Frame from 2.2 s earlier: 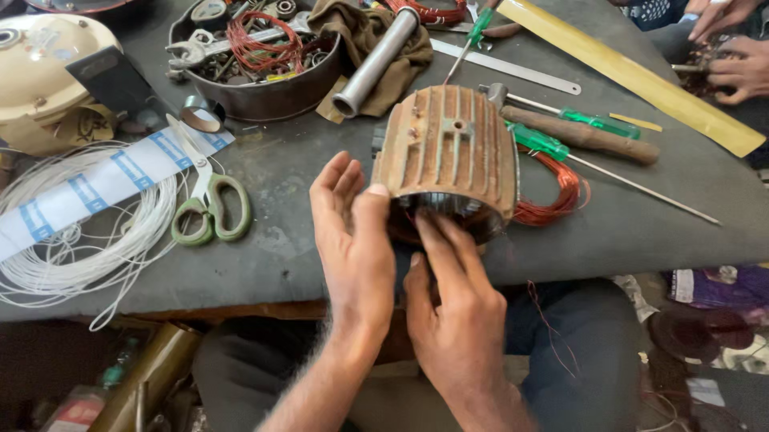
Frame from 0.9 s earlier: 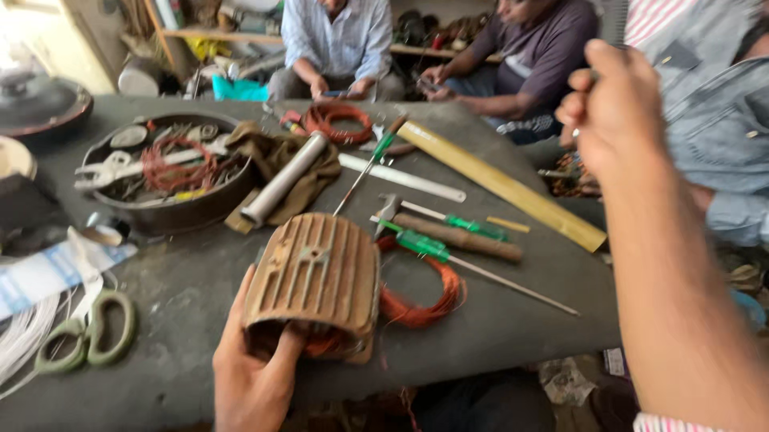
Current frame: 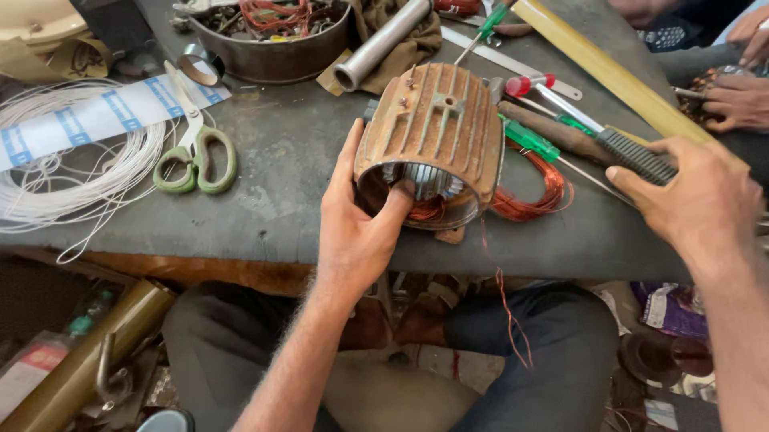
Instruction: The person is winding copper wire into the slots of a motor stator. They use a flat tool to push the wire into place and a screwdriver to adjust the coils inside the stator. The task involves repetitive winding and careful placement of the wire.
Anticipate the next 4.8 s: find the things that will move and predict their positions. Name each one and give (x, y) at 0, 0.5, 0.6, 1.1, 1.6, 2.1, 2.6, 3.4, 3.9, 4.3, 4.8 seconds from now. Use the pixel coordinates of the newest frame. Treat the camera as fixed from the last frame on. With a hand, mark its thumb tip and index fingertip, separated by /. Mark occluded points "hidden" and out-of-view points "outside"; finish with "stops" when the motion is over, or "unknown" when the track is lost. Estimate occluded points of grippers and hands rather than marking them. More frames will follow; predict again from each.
rusty finned motor stator: (430, 144) (427, 152) (425, 153) (428, 150) (436, 148) (446, 143) (456, 149) (439, 142) (434, 143) (437, 140) (429, 138)
small green screwdriver: (519, 132) (519, 132) (519, 132) (518, 135) (498, 306) (487, 272) (456, 220) (422, 209) (436, 219) (429, 209) (424, 207)
left hand: (404, 186)/(358, 120) (406, 188)/(358, 124) (404, 193)/(359, 123) (407, 189)/(357, 121) (416, 192)/(346, 113) (419, 191)/(372, 107) (426, 187)/(401, 116) (403, 184)/(378, 117) (401, 188)/(373, 117) (400, 189)/(374, 114) (398, 186)/(363, 115)
right hand: (609, 176)/(653, 149) (530, 132)/(525, 120) (526, 127)/(524, 116) (513, 139)/(522, 126) (519, 320)/(501, 291) (491, 285)/(483, 255) (457, 222)/(461, 195) (424, 222)/(425, 195) (440, 215)/(431, 196) (433, 218)/(432, 193) (428, 212)/(423, 189)

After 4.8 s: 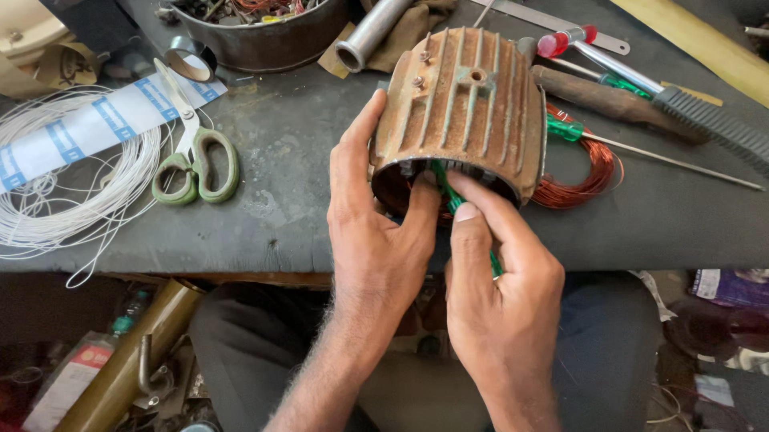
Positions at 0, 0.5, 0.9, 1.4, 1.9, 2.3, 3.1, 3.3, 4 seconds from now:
rusty finned motor stator: (459, 120) (449, 118) (450, 119) (449, 115) (447, 117) (451, 113) (448, 123) stops
small green screwdriver: (455, 204) (444, 208) (452, 209) (441, 207) (445, 207) (441, 207) (439, 219) (438, 221) (448, 223)
right hand: (462, 211)/(453, 181) (449, 215)/(444, 186) (461, 222)/(448, 198) (445, 209)/(438, 179) (451, 214)/(439, 190) (446, 213)/(439, 184) (441, 225)/(435, 193) (442, 231)/(435, 195) (452, 231)/(434, 207)

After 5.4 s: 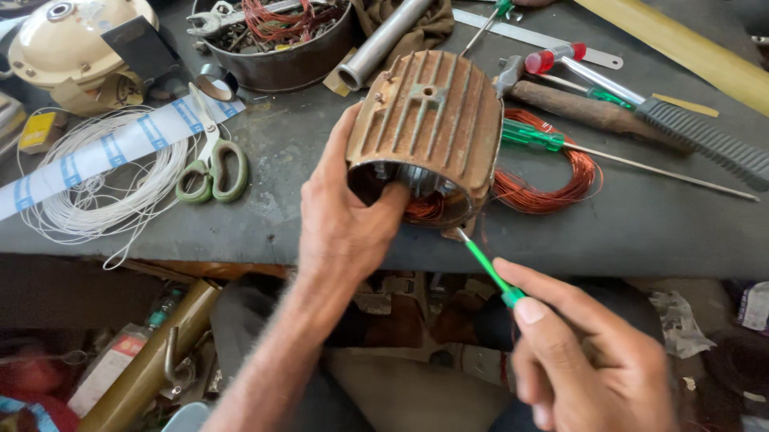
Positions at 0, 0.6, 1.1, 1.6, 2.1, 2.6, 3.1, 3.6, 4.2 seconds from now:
rusty finned motor stator: (425, 138) (429, 132) (429, 145) (414, 137) (414, 137) (349, 129) (351, 115) stops
red-headed mallet with black grip: (642, 104) (642, 104) (642, 104) (642, 104) (642, 104) (642, 104) (623, 90) (737, 183) (495, 208)
small green screwdriver: (509, 293) (510, 299) (520, 306) (674, 201) (505, 65) (374, 190) (528, 77) stops
left hand: (396, 180)/(363, 99) (410, 146)/(356, 100) (411, 149)/(368, 111) (351, 172)/(294, 119) (415, 113)/(331, 86) (346, 18)/(372, 19) (322, 10)/(348, 17) (319, 16)/(343, 29) (313, 18)/(343, 27)
right hand: (532, 306)/(514, 273) (526, 307)/(514, 268) (539, 325)/(523, 285) (660, 226)/(652, 183) (514, 86)/(481, 100) (385, 208)/(371, 211) (613, 99)/(651, 63) (679, 248)/(713, 233) (484, 230)/(508, 196)

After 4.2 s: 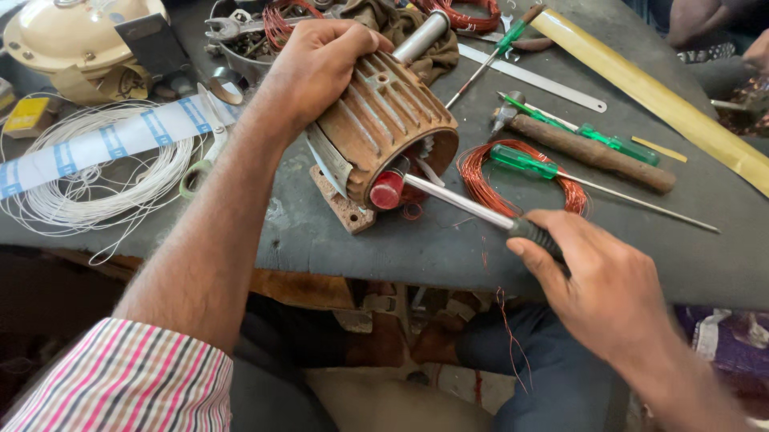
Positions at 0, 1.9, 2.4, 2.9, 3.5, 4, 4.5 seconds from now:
rusty finned motor stator: (380, 130) hidden hidden hidden (397, 141) (377, 144) (382, 141)
red-headed mallet with black grip: (517, 226) (610, 125) stops
long screwdriver with green handle: (597, 187) (517, 171) (523, 149) (564, 184) (606, 145) stops
right hand: (511, 244)/(532, 214) (533, 201)/(526, 161) (534, 176)/(502, 129) (587, 216)/(571, 184) (505, 199)/(512, 176) (397, 212)/(411, 187) (392, 229)/(427, 184)

